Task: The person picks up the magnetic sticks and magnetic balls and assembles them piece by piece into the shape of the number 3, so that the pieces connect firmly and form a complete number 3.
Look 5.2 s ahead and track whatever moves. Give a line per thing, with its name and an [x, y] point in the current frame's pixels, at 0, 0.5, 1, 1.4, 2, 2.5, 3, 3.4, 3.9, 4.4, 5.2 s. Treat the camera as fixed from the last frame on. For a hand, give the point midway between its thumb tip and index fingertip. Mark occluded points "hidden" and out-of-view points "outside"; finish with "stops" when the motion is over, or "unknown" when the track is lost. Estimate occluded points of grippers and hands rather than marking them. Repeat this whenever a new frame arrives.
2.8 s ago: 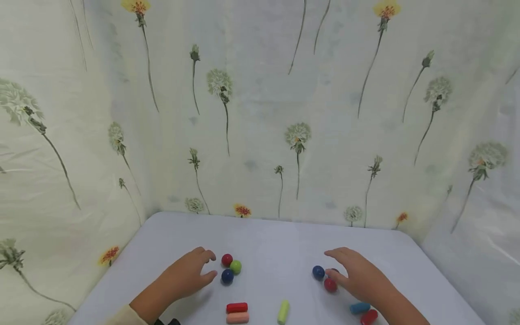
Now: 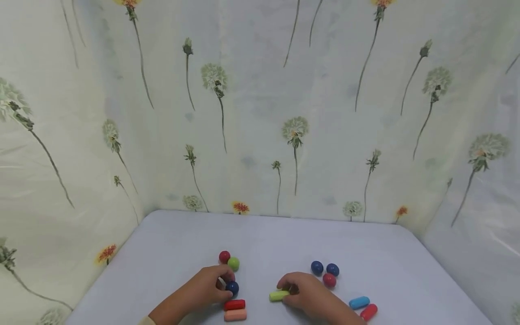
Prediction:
dark blue magnetic ball: [232, 288] [240, 289] [256, 291] stops
red magnetic ball: [329, 281] [329, 281] [329, 281] [329, 281] [329, 281] [329, 280] [330, 279] [330, 279] [328, 280] [321, 287] [298, 290]
left hand: [245, 285] [252, 284] [267, 286] stops
right hand: [290, 291] [289, 289] [288, 289] [286, 289] [295, 280] [325, 267] [338, 272] [338, 278] [336, 280] [328, 286] [308, 287]

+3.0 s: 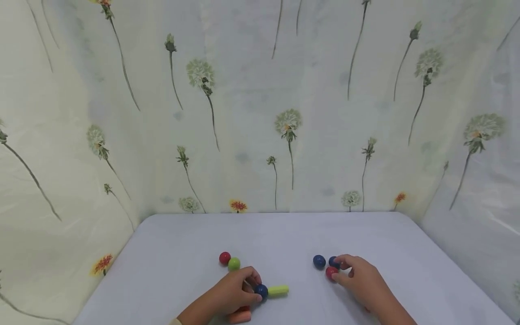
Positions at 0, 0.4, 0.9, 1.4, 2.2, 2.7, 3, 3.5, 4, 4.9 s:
red magnetic ball: [331, 273] [332, 273] [330, 274] [323, 282] [301, 286] [296, 287] stops
right hand: [339, 265] [340, 271] [338, 274] [330, 280] [310, 283] [306, 284] [303, 286] [302, 286] [316, 281] [359, 284]

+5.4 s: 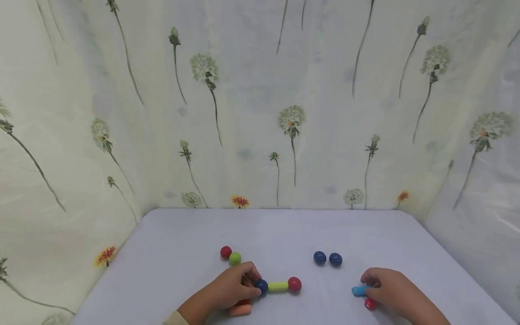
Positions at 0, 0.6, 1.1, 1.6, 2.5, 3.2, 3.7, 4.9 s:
light blue magnetic stick: [361, 291] [360, 290] [358, 289] [343, 277] [313, 270] [299, 262] [294, 261] [291, 263]
right hand: [366, 287] [365, 288] [363, 286] [349, 275] [322, 271] [309, 263] [304, 263] [300, 263]

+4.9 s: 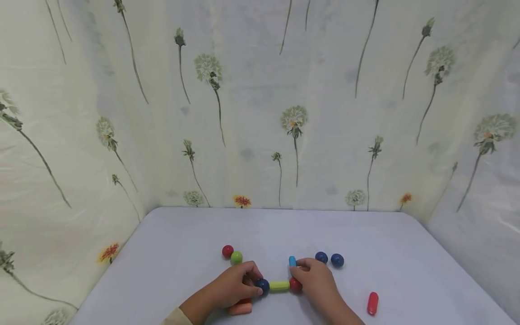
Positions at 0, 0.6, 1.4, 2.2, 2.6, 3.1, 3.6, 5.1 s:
dark blue magnetic ball: [337, 260] [337, 260] hidden [337, 260] [337, 262] [337, 263] [335, 260] [308, 256]
right hand: [301, 263] [305, 263] [326, 254] [341, 257] [342, 258] [342, 259] [341, 256] [316, 253]

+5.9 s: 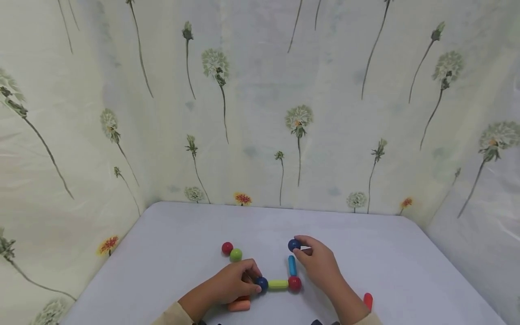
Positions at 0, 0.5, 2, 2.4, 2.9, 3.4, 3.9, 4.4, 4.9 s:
dark blue magnetic ball: [294, 246] [292, 248] [290, 255] stops
right hand: [303, 241] [300, 243] [299, 249] [300, 248] [305, 247] [326, 243] [352, 254] [373, 281] [380, 299]

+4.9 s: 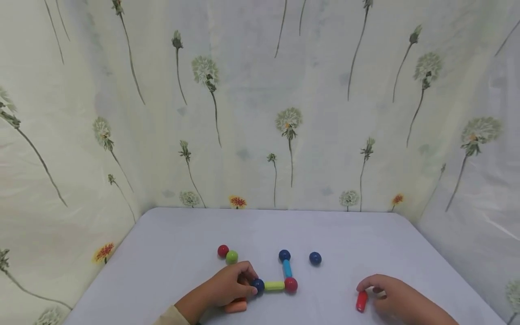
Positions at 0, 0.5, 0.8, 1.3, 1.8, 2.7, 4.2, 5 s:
red magnetic stick: [362, 301] [360, 303] [357, 301] [355, 292] [344, 279] [314, 254] [283, 238] [285, 240]
right hand: [373, 294] [368, 295] [368, 297] [364, 291] [352, 278] [325, 256] [293, 239] [296, 240]

